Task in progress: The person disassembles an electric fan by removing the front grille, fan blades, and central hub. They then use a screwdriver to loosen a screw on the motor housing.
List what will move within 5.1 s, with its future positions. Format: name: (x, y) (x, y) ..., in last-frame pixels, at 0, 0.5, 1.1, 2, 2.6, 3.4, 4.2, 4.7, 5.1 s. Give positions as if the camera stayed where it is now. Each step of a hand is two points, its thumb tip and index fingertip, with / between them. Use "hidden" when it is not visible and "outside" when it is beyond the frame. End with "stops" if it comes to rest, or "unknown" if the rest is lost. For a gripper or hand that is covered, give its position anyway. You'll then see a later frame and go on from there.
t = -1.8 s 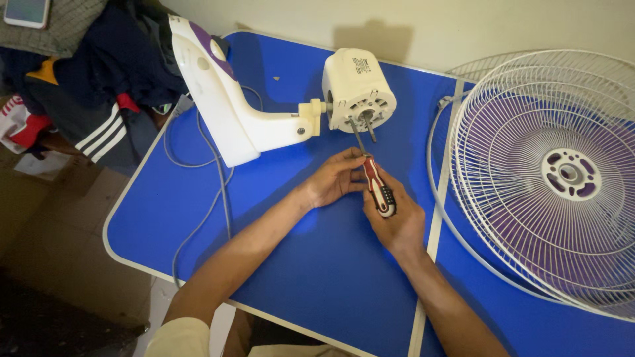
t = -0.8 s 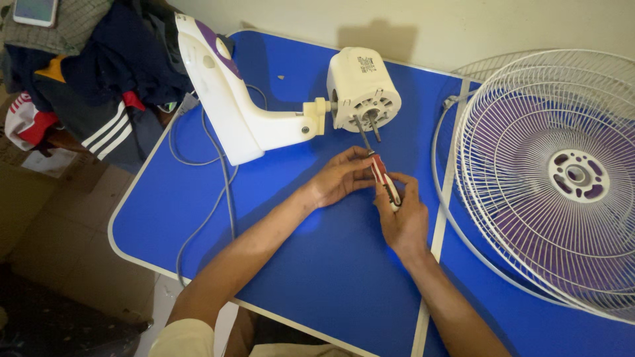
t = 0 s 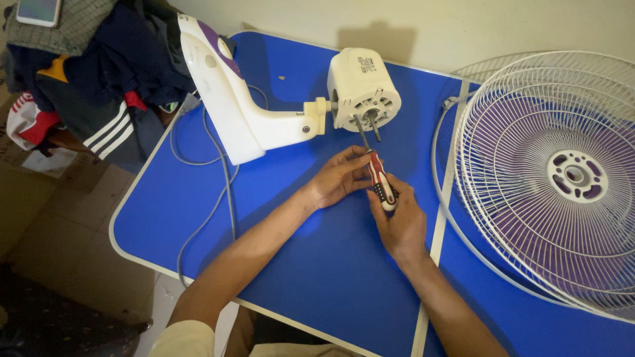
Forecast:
right hand: (371, 195)/(392, 176) (373, 193)/(390, 176) (371, 195)/(380, 173) (366, 197)/(390, 174) (375, 203)/(373, 176) (369, 198)/(381, 178) (366, 197)/(386, 170) (374, 205)/(366, 185) (368, 198)/(389, 170)

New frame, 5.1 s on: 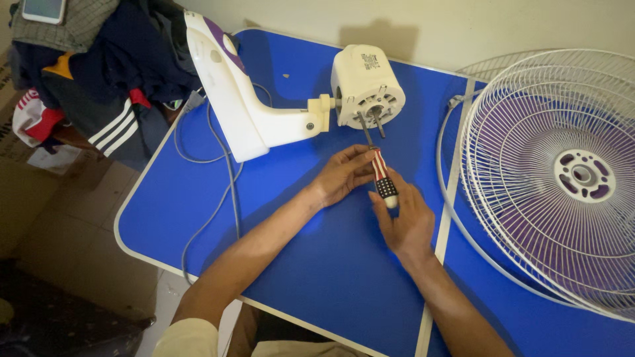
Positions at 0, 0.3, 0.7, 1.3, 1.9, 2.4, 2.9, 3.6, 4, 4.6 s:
left hand: (369, 155)/(377, 152) (367, 154)/(378, 153) (369, 155)/(380, 153) (369, 155)/(381, 150) (370, 156)/(383, 152) (368, 157)/(381, 152) (374, 162)/(387, 157) (365, 176)/(381, 145) (371, 183)/(381, 151) (373, 165)/(376, 171)
right hand: (371, 196)/(393, 168) (377, 196)/(380, 176) (370, 202)/(386, 172) (376, 202)/(373, 176) (377, 195)/(387, 175) (371, 196)/(396, 169) (379, 197)/(387, 174) (379, 193)/(405, 172) (376, 197)/(381, 176) (372, 198)/(389, 178)

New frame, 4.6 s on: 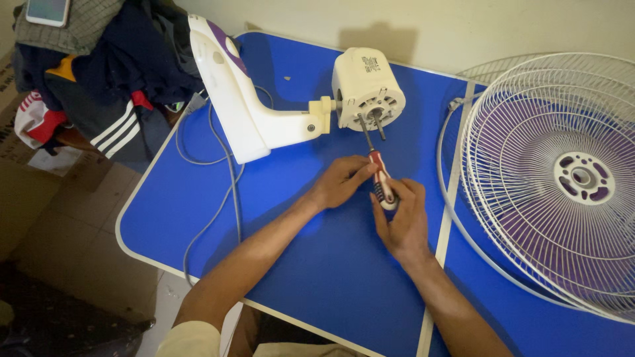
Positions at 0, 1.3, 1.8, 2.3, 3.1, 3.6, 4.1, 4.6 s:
right hand: (373, 199)/(390, 179) (367, 201)/(400, 170) (375, 205)/(377, 178) (369, 197)/(394, 173) (370, 199)/(390, 173) (365, 201)/(392, 166) (368, 201)/(379, 174) (370, 203)/(379, 178)

